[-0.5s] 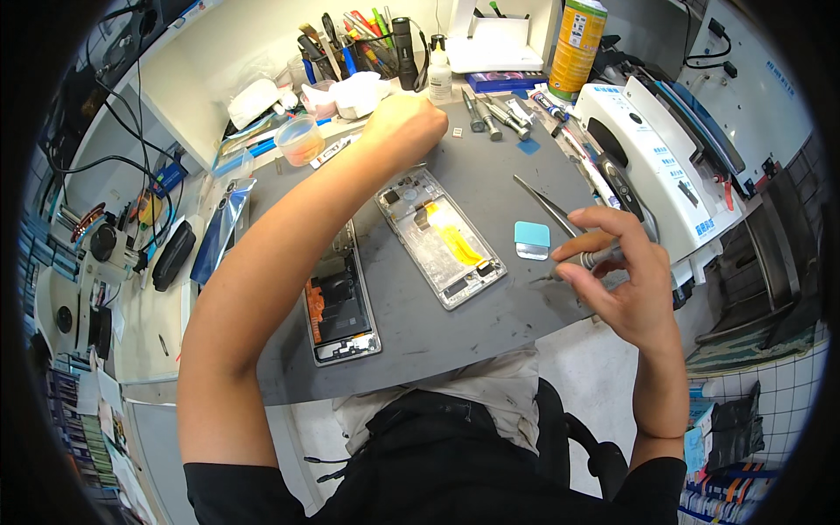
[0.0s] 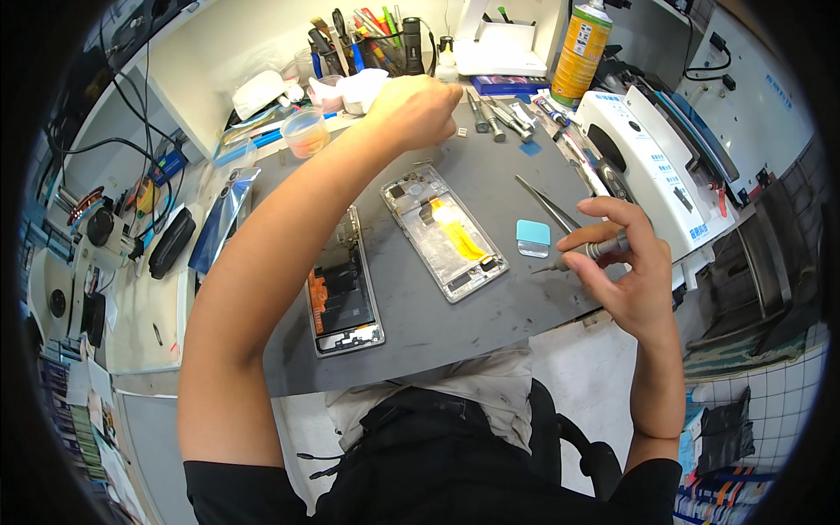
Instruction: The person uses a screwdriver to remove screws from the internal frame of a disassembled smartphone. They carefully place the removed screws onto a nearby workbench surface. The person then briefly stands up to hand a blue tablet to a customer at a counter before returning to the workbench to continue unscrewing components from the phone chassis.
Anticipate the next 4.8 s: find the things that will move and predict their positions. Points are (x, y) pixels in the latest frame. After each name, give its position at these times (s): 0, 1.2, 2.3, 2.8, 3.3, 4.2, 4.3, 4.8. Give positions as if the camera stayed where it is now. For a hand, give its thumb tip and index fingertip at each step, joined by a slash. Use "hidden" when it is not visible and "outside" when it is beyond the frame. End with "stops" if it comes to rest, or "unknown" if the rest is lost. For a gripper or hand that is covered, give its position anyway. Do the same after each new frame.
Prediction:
gray precision screwdriver: (591, 251) (347, 271) (353, 312) (342, 325) (342, 325) (353, 324) (343, 335) (521, 173)
left hand: (441, 114)/(435, 109) (326, 310)/(320, 303) (327, 347)/(343, 338) (319, 355)/(329, 342) (324, 366)/(335, 347) (327, 371)/(336, 347) (323, 373)/(333, 348) (314, 267)/(326, 251)
right hand: (569, 258)/(581, 203) (356, 280)/(300, 219) (359, 332)/(312, 294) (362, 338)/(302, 322) (357, 354)/(308, 315) (362, 345)/(332, 317) (354, 347)/(325, 320) (493, 189)/(494, 138)

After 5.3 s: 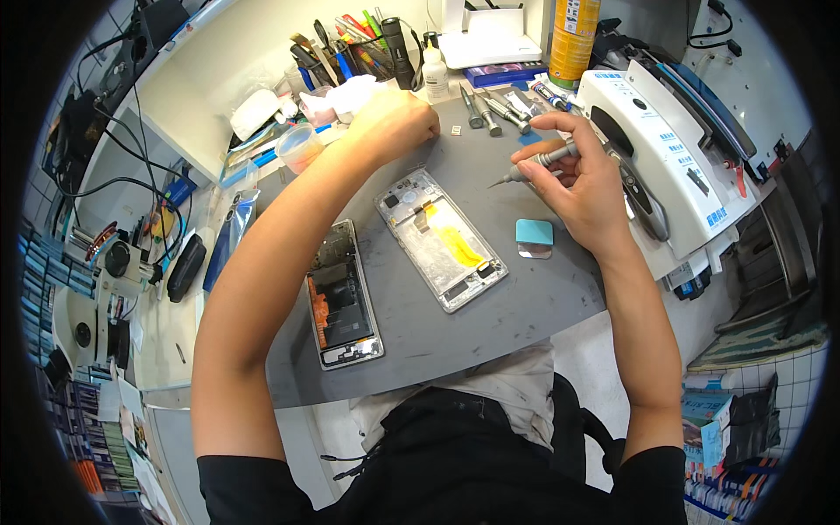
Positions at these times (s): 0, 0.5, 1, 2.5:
gray precision screwdriver: (541, 160) (545, 159) (543, 164) (356, 312)
left hand: (425, 134)/(427, 131) (419, 137)/(415, 133) (375, 103)/(368, 100) (345, 334)/(353, 331)
right hand: (520, 167)/(533, 127) (527, 165)/(538, 124) (523, 169)/(532, 126) (362, 329)/(311, 284)

